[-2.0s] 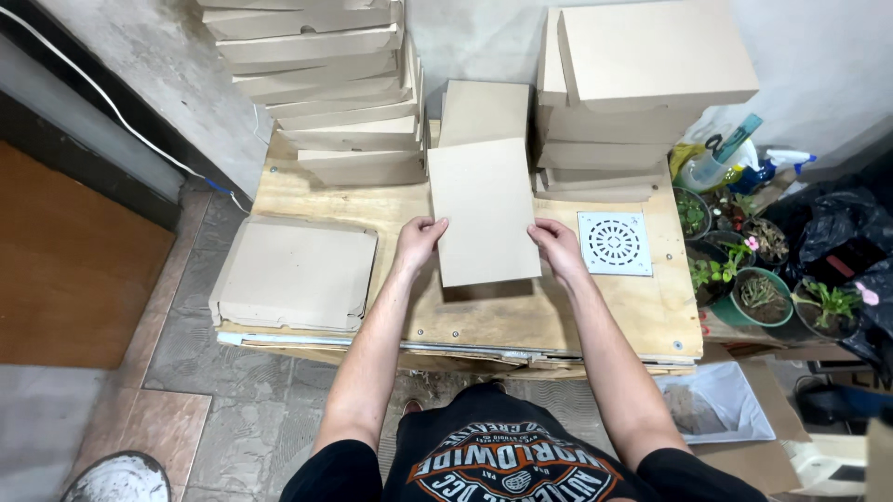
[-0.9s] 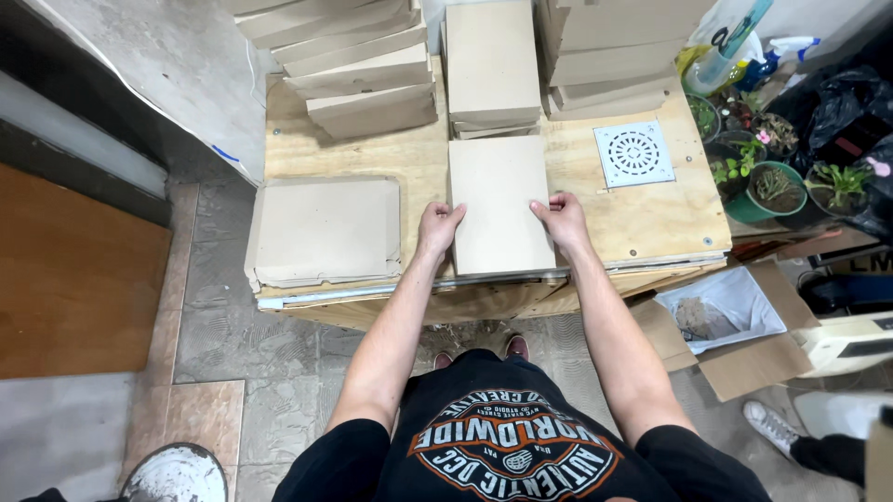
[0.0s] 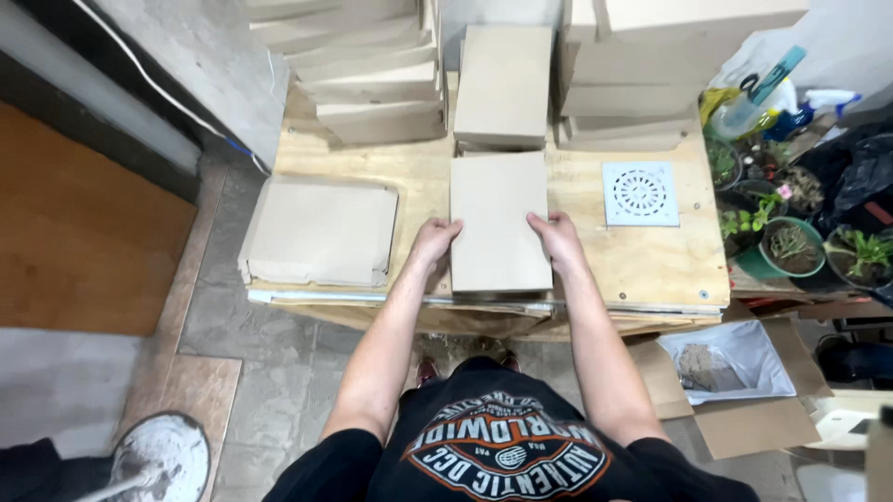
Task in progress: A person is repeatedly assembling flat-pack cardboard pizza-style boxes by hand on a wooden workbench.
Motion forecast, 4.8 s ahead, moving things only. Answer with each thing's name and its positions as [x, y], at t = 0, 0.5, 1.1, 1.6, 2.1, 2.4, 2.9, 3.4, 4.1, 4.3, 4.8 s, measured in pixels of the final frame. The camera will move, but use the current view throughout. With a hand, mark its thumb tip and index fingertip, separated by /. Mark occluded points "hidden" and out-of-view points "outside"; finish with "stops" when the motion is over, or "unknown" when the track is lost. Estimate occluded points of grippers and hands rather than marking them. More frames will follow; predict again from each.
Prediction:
cardboard box lid: [500, 222] [498, 178] [482, 229] [505, 254] [507, 263] [516, 261] [513, 256] [508, 238] [495, 274] [504, 273] [501, 260]
left hand: [462, 221]/[451, 226] [434, 177]/[445, 186] [436, 185]/[422, 153] [482, 170]/[495, 163] [477, 173]/[480, 177] [484, 182]/[477, 181] [477, 170]/[477, 174] [445, 177]/[443, 171] [472, 181]/[473, 181] [480, 190]/[474, 190] [467, 175]/[468, 176]
right hand: [524, 213]/[542, 215] [551, 194]/[550, 184] [529, 216]/[540, 191] [519, 196]/[515, 178] [505, 194]/[497, 181] [504, 193]/[497, 185] [525, 181]/[520, 167] [560, 181]/[565, 159] [493, 189]/[490, 190] [495, 189]/[493, 192] [509, 176]/[504, 167]

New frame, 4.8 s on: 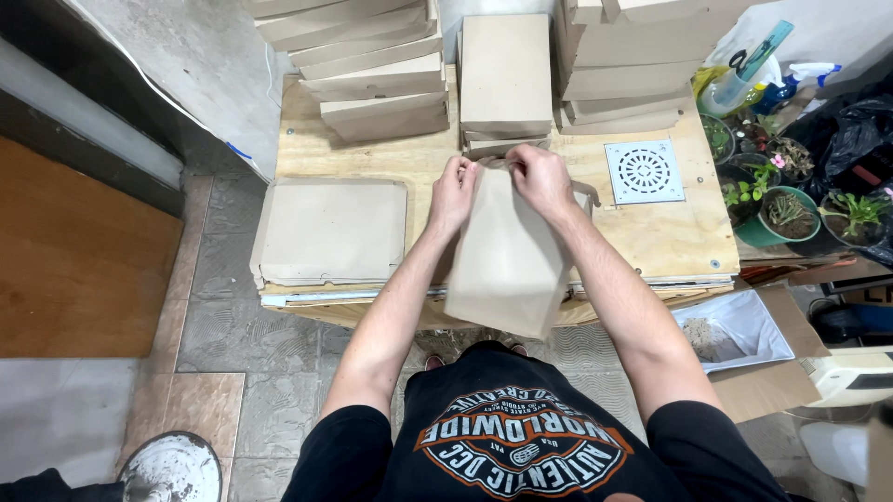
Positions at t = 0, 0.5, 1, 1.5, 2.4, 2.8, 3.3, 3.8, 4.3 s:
cardboard box lid: [511, 248] [528, 210] [572, 241] [588, 230] [559, 228] [519, 229] [495, 274] [504, 262] [492, 218]
left hand: [474, 166]/[474, 168] [455, 194]/[459, 185] [500, 181]/[499, 182] [505, 185]/[502, 187] [499, 186]/[489, 183] [445, 195]/[441, 188] [447, 184]/[450, 184] [456, 191]/[449, 195] [440, 176]/[451, 188]
right hand: [512, 166]/[507, 157] [594, 153]/[592, 141] [523, 183]/[519, 182] [531, 184]/[527, 186] [533, 165]/[527, 157] [556, 159]/[557, 142] [477, 188]/[472, 188] [468, 189]/[469, 191] [506, 141]/[496, 134]

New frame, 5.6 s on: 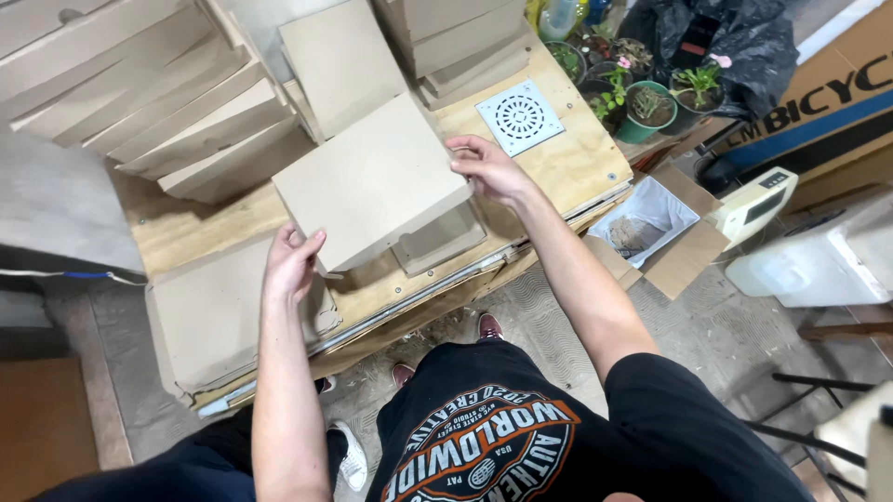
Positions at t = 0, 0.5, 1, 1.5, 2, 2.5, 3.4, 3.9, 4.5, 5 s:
cardboard box lid: [371, 181] [354, 218] [277, 294] [259, 287] [261, 289] [262, 285] [249, 294] stops
cardboard box bottom tray: [438, 234] [438, 234] [438, 234] [438, 234] [438, 234] [438, 234] [438, 234] [428, 193] [487, 206] [493, 212]
left hand: [321, 231]/[304, 220] [300, 254]/[274, 244] [196, 298]/[176, 299] [170, 280]/[170, 272] [173, 289]/[168, 280] [176, 283]/[161, 274] [306, 245]/[300, 224] [369, 207]/[366, 194] [418, 179]/[419, 181] [423, 178]/[417, 179]
right hand: [445, 164]/[443, 140] [426, 199]/[419, 168] [341, 271]/[330, 243] [311, 289]/[299, 257] [286, 247]/[280, 221] [289, 274]/[298, 243] [398, 185]/[393, 180] [448, 152]/[434, 139] [447, 176]/[434, 174] [448, 174]/[436, 171]

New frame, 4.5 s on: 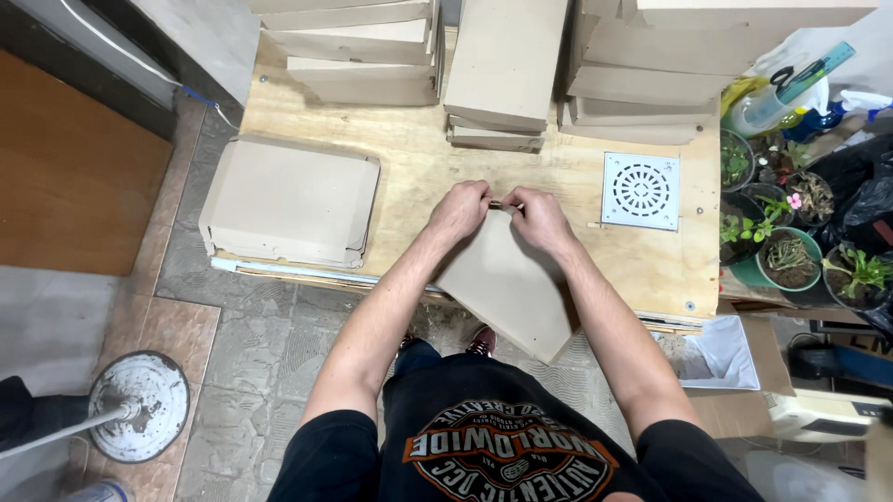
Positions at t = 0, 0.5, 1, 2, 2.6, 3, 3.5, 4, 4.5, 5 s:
cardboard box bottom tray: [511, 282] [507, 286] [485, 289] [485, 238] [481, 276] [485, 278] [472, 274] [496, 228] [493, 254] [497, 280]
left hand: [487, 199]/[488, 201] [487, 204]/[482, 201] [471, 193]/[466, 192] [430, 170]/[427, 160] [448, 176]/[458, 173] [451, 189]/[451, 188] [443, 179]/[444, 180] [436, 197]/[436, 195] [440, 180]/[441, 172] [446, 182]/[452, 184]
right hand: [516, 213]/[505, 204] [515, 213]/[506, 204] [492, 210]/[485, 200] [554, 193]/[559, 176] [485, 192]/[473, 188] [482, 193]/[475, 198] [489, 190]/[479, 182] [584, 180]/[586, 167] [500, 194]/[501, 172] [467, 206]/[467, 210]

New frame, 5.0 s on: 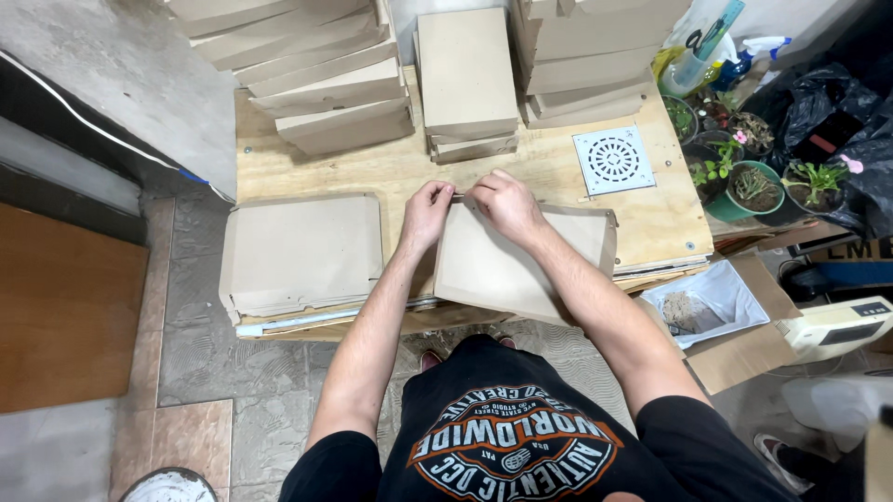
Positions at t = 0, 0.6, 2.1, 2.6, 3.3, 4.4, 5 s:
cardboard box bottom tray: [522, 259] [514, 243] [494, 255] [465, 256] [476, 257] [515, 167] [467, 175]
left hand: [450, 186]/[455, 187] [450, 175]/[447, 180] [445, 186]/[450, 174] [440, 177]/[440, 164] [456, 163]/[452, 162] [398, 178]/[429, 180] [382, 220]/[371, 184]
right hand: [476, 200]/[478, 203] [474, 184]/[465, 184] [473, 189]/[458, 174] [484, 174]/[465, 163] [482, 174]/[472, 172] [597, 132]/[587, 134] [563, 152]/[554, 144]

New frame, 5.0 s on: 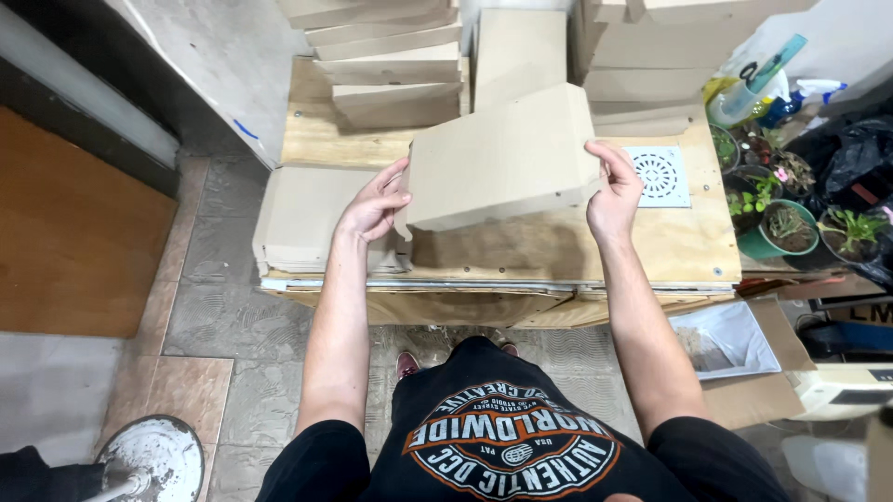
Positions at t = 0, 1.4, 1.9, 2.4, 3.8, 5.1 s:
cardboard box bottom tray: [500, 160] [333, 211] [323, 213] [328, 212] [329, 223] [329, 223]
closed cardboard box: [520, 53] [520, 53] [520, 53] [520, 53] [520, 53] [508, 170]
left hand: [409, 198]/[403, 163] [293, 182]/[295, 170] [314, 195]/[305, 176] [323, 193]/[324, 172] [421, 140]/[460, 137] [477, 179]/[463, 173]
right hand: [595, 152]/[588, 144] [381, 213]/[385, 202] [339, 212]/[373, 186] [331, 207]/[347, 176] [563, 137]/[527, 141] [549, 176]/[550, 172]

